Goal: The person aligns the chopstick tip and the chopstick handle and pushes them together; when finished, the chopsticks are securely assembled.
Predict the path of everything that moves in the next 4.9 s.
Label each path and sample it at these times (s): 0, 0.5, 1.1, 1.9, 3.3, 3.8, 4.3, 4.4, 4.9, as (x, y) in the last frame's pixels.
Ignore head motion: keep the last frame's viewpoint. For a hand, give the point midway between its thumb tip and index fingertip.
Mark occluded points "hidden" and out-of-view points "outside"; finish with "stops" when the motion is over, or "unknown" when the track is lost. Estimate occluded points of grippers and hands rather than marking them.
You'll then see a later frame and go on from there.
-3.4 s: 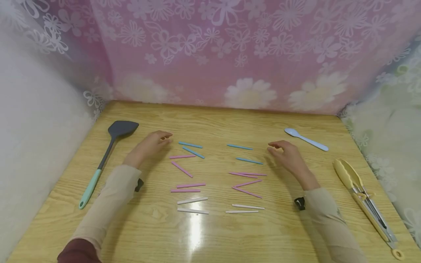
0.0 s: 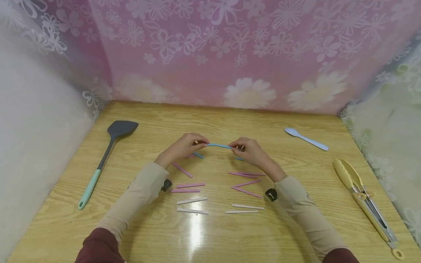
left hand: (212, 145) (214, 146) (215, 147) (216, 142) (207, 147) (207, 147) (207, 147) (207, 146) (198, 143)
right hand: (234, 149) (232, 148) (232, 149) (235, 145) (233, 149) (233, 149) (233, 149) (233, 149) (244, 147)

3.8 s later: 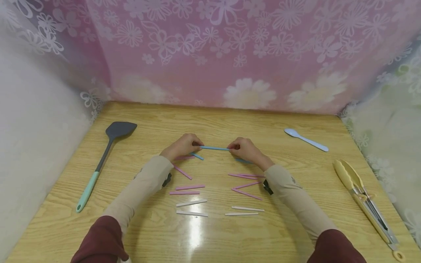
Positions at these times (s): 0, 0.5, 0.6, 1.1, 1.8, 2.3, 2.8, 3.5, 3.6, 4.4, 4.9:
blue chopstick handle: (195, 156) (195, 156) (195, 156) (195, 156) (195, 156) (193, 154) (195, 152) (209, 152) stops
blue chopstick tip: (245, 161) (245, 161) (245, 161) (245, 161) (245, 161) (248, 161) (247, 160) (234, 156) stops
left hand: (207, 148) (207, 148) (207, 147) (197, 144) (196, 152) (196, 153) (197, 150) (208, 152) (208, 152) (212, 153) (212, 153)
right hand: (233, 150) (233, 150) (233, 150) (244, 148) (250, 159) (250, 161) (249, 161) (236, 157) stops

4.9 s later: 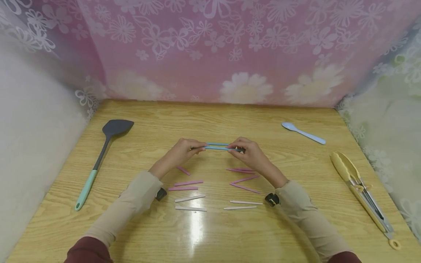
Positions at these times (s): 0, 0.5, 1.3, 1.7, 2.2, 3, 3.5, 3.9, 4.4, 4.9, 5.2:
left hand: (209, 149) (211, 144) (201, 147) (201, 149) (201, 149) (201, 149) (201, 149) (197, 145) (188, 152) (186, 154) (185, 155)
right hand: (232, 151) (235, 147) (235, 150) (234, 152) (234, 151) (235, 151) (234, 151) (238, 148) (252, 161) (257, 169) (258, 169)

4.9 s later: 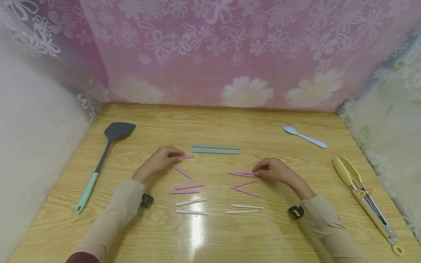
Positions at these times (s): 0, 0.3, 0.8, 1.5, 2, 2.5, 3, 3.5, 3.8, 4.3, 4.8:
pink chopstick handle: (182, 157) (182, 158) (182, 158) (201, 161) (204, 161) (206, 162) (206, 162) (206, 162) (206, 162) (206, 160) (203, 154)
pink chopstick tip: (251, 173) (251, 173) (251, 171) (234, 166) (231, 165) (232, 163) (230, 163) (229, 163) (230, 164) (230, 161) (229, 154)
left hand: (187, 157) (186, 158) (187, 158) (206, 161) (208, 163) (210, 163) (211, 163) (211, 163) (211, 164) (211, 160) (204, 153)
right hand: (259, 172) (260, 173) (259, 172) (243, 168) (240, 167) (242, 164) (236, 165) (234, 165) (233, 166) (234, 162) (237, 156)

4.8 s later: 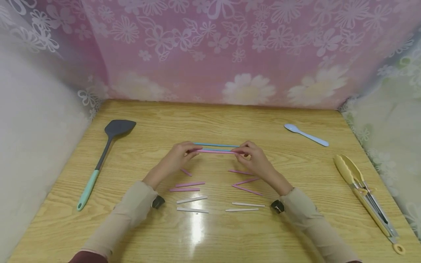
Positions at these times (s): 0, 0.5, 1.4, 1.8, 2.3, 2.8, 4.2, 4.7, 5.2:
pink chopstick handle: (185, 172) (185, 172) (185, 172) (185, 172) (185, 172) (185, 172) (187, 166) (202, 168) (204, 167)
pink chopstick tip: (242, 173) (242, 173) (242, 173) (242, 173) (242, 173) (242, 173) (242, 172) (230, 172) (232, 171)
left hand: (205, 151) (204, 155) (203, 156) (203, 156) (199, 152) (191, 161) (195, 166) (206, 168) (207, 168)
right hand: (238, 154) (237, 157) (236, 157) (237, 157) (238, 156) (245, 164) (244, 173) (235, 175) (235, 174)

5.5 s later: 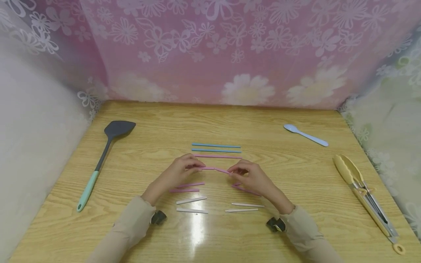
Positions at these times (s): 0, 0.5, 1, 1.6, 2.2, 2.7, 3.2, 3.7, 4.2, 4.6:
pink chopstick tip: (228, 173) (228, 171) (228, 172) (228, 171) (229, 170) (229, 170) (229, 166) stops
right hand: (234, 174) (234, 172) (232, 173) (232, 172) (233, 172) (233, 172) (236, 168) (237, 167) (237, 164) (238, 163)

